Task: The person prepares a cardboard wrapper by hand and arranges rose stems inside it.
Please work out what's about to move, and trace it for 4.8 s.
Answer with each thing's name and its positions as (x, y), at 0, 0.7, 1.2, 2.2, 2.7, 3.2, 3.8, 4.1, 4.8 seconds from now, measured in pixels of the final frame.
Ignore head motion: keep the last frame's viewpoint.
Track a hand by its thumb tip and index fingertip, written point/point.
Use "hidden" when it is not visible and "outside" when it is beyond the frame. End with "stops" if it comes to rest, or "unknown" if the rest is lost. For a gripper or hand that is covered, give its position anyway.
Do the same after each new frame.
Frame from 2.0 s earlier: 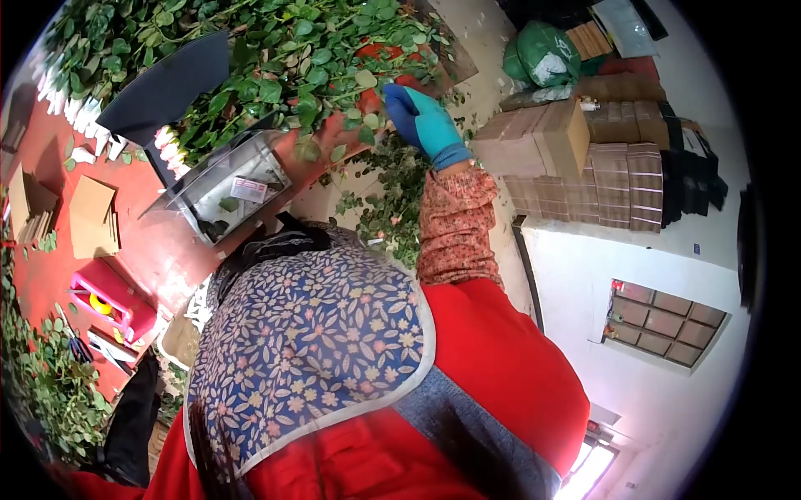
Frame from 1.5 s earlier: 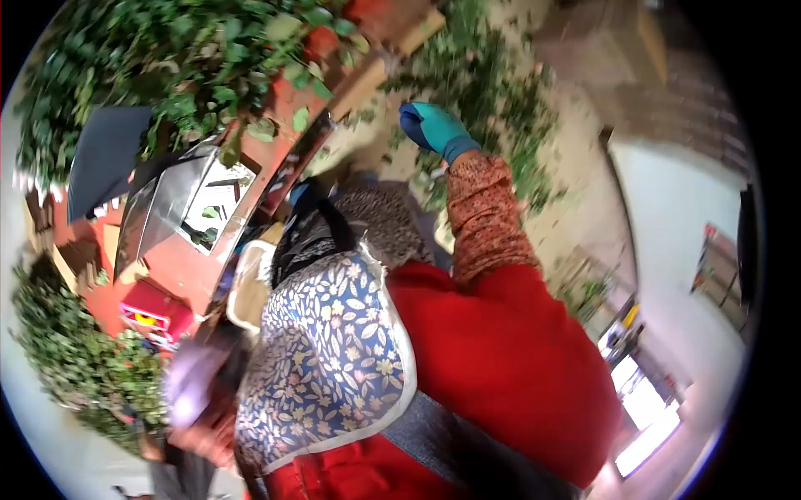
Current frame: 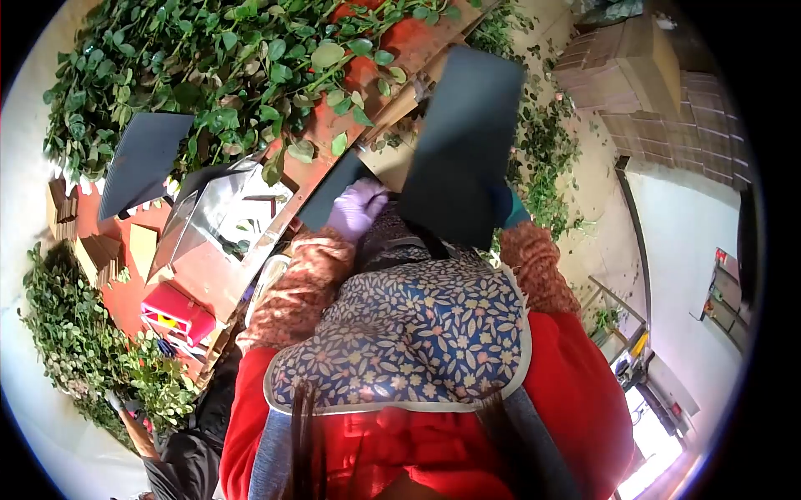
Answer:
black corrugated wrapper sheet: (461, 147) (465, 163) (485, 177) (71, 134) (167, 132) (219, 174) (209, 191) (213, 196) (222, 184)
small brown cardboard piece: (143, 250) (143, 250) (143, 250) (143, 250) (143, 250) (143, 250) (118, 314) (135, 296) (141, 291)
left hand: (388, 208)/(386, 196) (311, 213)/(311, 209) (307, 186)/(313, 185) (129, 276)/(126, 239) (202, 238)/(203, 230) (239, 248)/(239, 237) (154, 263)/(127, 292) (145, 275)/(142, 288) (140, 268)/(134, 273)
right hand: (485, 176)/(473, 169) (505, 157)/(491, 151) (527, 170)/(514, 163) (103, 88)/(105, 74) (111, 206)/(73, 176) (248, 236)/(188, 217) (267, 230)/(204, 212) (270, 232)/(206, 214) (277, 223)/(213, 210)

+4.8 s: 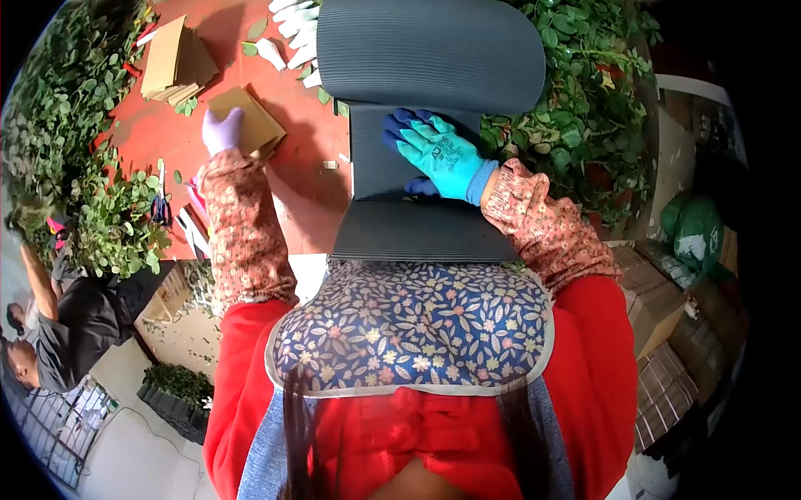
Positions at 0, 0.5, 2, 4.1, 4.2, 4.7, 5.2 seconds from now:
black corrugated wrapper sheet: (411, 125) (421, 122) (419, 120) (434, 130) stops
small brown cardboard piece: (243, 124) (398, 163) (398, 161) (411, 179) (404, 161) (401, 166) (400, 167)
leafy rose stem: hidden hidden hidden (419, 35) (442, 166) (474, 226) (473, 226)
white mesh bud sleeve: hidden hidden hidden (187, 119) (266, 207) (393, 217) (384, 221)
left hand: (239, 107)/(224, 104) (390, 154)/(391, 146) (386, 178)/(383, 126) (365, 162)/(384, 145) (357, 150)/(382, 144) (385, 214)/(394, 152) (383, 214)/(389, 154)
right hand: (415, 181)/(390, 133) (429, 191)/(405, 147) (420, 162)/(405, 113) (514, 70)/(496, 23) (532, 171)/(512, 136) (507, 229)/(508, 225) (418, 7)/outside

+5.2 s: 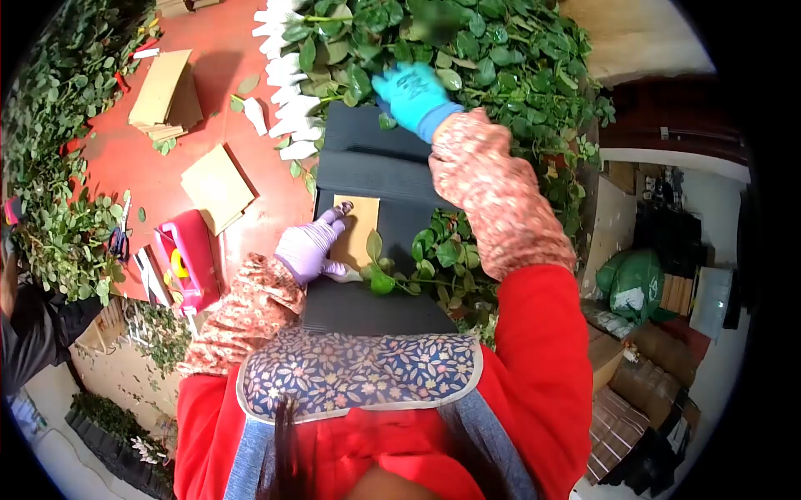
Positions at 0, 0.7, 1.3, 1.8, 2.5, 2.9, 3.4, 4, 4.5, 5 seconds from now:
small brown cardboard piece: (355, 230) (354, 225) (354, 213) (356, 215) (357, 217) (355, 215) (346, 207) stops
leafy rose stem: (369, 77) (554, 137) (410, 247) (413, 255) stops
leafy rose stem: hidden hidden hidden hidden (506, 150) (559, 174) (433, 199) (428, 241) (419, 235) (419, 235)
white mesh bud sleeve: hidden hidden hidden hidden hidden (499, 133) (334, 189) (356, 230) stops
white mesh bud sleeve: hidden (479, 25) (347, 240) hidden hidden hidden hidden hidden hidden hidden
left hand: (338, 267)/(348, 219) (337, 259)/(345, 210) (343, 244)/(349, 203) (339, 268)/(351, 247) (340, 275)/(350, 250) (336, 271)/(351, 249) (334, 265)/(339, 239) (336, 264)/(346, 245) (334, 268)/(351, 244) (330, 268)/(346, 243)
right hand: (393, 99)/(386, 83) (592, 222)/(599, 196) (429, 255)/(430, 251) (448, 237)/(453, 231) (505, 159)/(497, 145) (593, 210)/(593, 195) (533, 226)/(530, 211) (482, 249)/(479, 239) (454, 135)/(447, 120) (557, 154)/(554, 143)

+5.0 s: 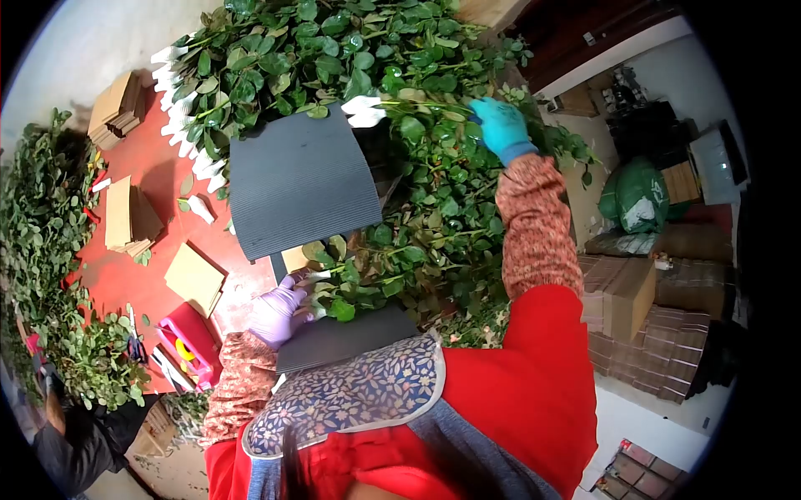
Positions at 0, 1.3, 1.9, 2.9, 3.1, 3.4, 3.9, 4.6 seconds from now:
leafy rose stem: (444, 117) (335, 257) (334, 257) (317, 264) (335, 257) stops
leafy rose stem: (441, 105) (350, 234) (355, 229) (356, 227) (368, 228) (368, 220) (400, 216) (357, 239)
white mesh bud sleeve: (360, 104) (282, 253) (285, 251) (287, 257) (302, 254) (296, 241) (329, 242) (295, 246)
white mesh bud sleeve: (365, 119) (293, 255) (300, 259) stops
left hand: (304, 316)/(309, 290) (305, 310)/(310, 271) (306, 311)/(312, 277) (305, 309)/(309, 276) stops
right hand: (479, 116)/(472, 107) (402, 235)/(396, 226) (409, 218)/(390, 212) (404, 229)/(392, 219) (414, 226)/(404, 218) (425, 221)/(408, 214) (452, 222)/(428, 208) (326, 246)/(330, 240)

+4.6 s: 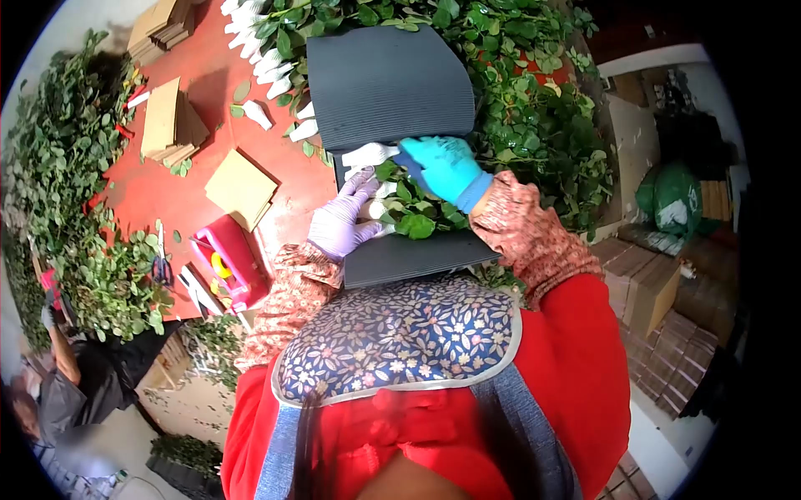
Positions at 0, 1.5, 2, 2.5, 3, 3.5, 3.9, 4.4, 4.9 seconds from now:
leafy rose stem: (432, 206) (432, 206) (432, 206) (432, 206) (432, 206) (432, 206) (415, 207) (408, 197) (418, 187)
leafy rose stem: (438, 155) (424, 165) (419, 154) stops
white mesh bud sleeve: (368, 155) (312, 187) hidden hidden hidden hidden hidden hidden hidden
white mesh bud sleeve: (382, 190) (382, 190) (382, 190) (382, 190) (362, 189) (333, 225) hidden hidden hidden
white mesh bud sleeve: (374, 209) (374, 209) (374, 209) (374, 209) (374, 209) (374, 209) (373, 208) (337, 238) hidden
white mesh bud sleeve: (382, 230) (382, 230) (382, 230) (382, 230) (382, 230) (382, 230) (382, 230) (382, 230) (365, 226)
left hand: (376, 227)/(378, 185) (294, 176)/(300, 174) (378, 191)/(377, 180) (366, 196)/(365, 188) (362, 203)/(353, 192) (320, 220)/(318, 212) (367, 209)/(365, 206) (327, 230)/(324, 231) (341, 225)/(343, 230)
right hand: (404, 158)/(408, 153) (407, 167)/(402, 152) (413, 199)/(396, 148) (423, 183)/(418, 178) (411, 176)/(394, 155) (423, 185)/(412, 166) (412, 208)/(412, 199) (405, 206)/(418, 199) (401, 227)/(411, 222)

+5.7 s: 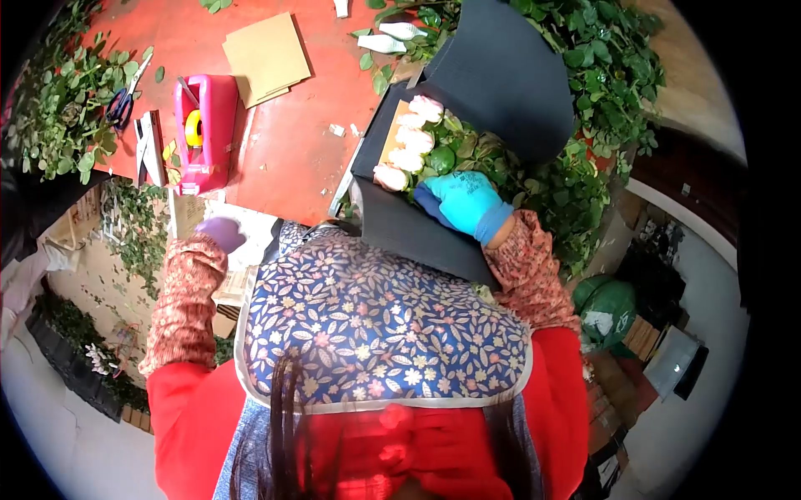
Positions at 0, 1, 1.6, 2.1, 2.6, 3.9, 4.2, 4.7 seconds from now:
leafy rose stem: (448, 204) (444, 204) (430, 203) (438, 204) stops
leafy rose stem: (461, 170) (461, 170) (452, 176) (469, 178) (483, 174) (466, 183) (461, 188) (471, 184)
left hand: (241, 238)/(234, 232) (361, 136)/(383, 122) (371, 184)/(385, 186) (373, 186)/(386, 185) (381, 185)/(395, 189) (376, 153)/(392, 153) (364, 153)/(386, 143) (414, 153)/(430, 145)
right hand: (420, 196)/(434, 197) (420, 197)/(429, 194) (425, 183)/(435, 167) (431, 182)/(430, 170) (445, 170)/(441, 167) (444, 174)/(442, 168) (444, 187)/(439, 167) (449, 193)/(438, 170)

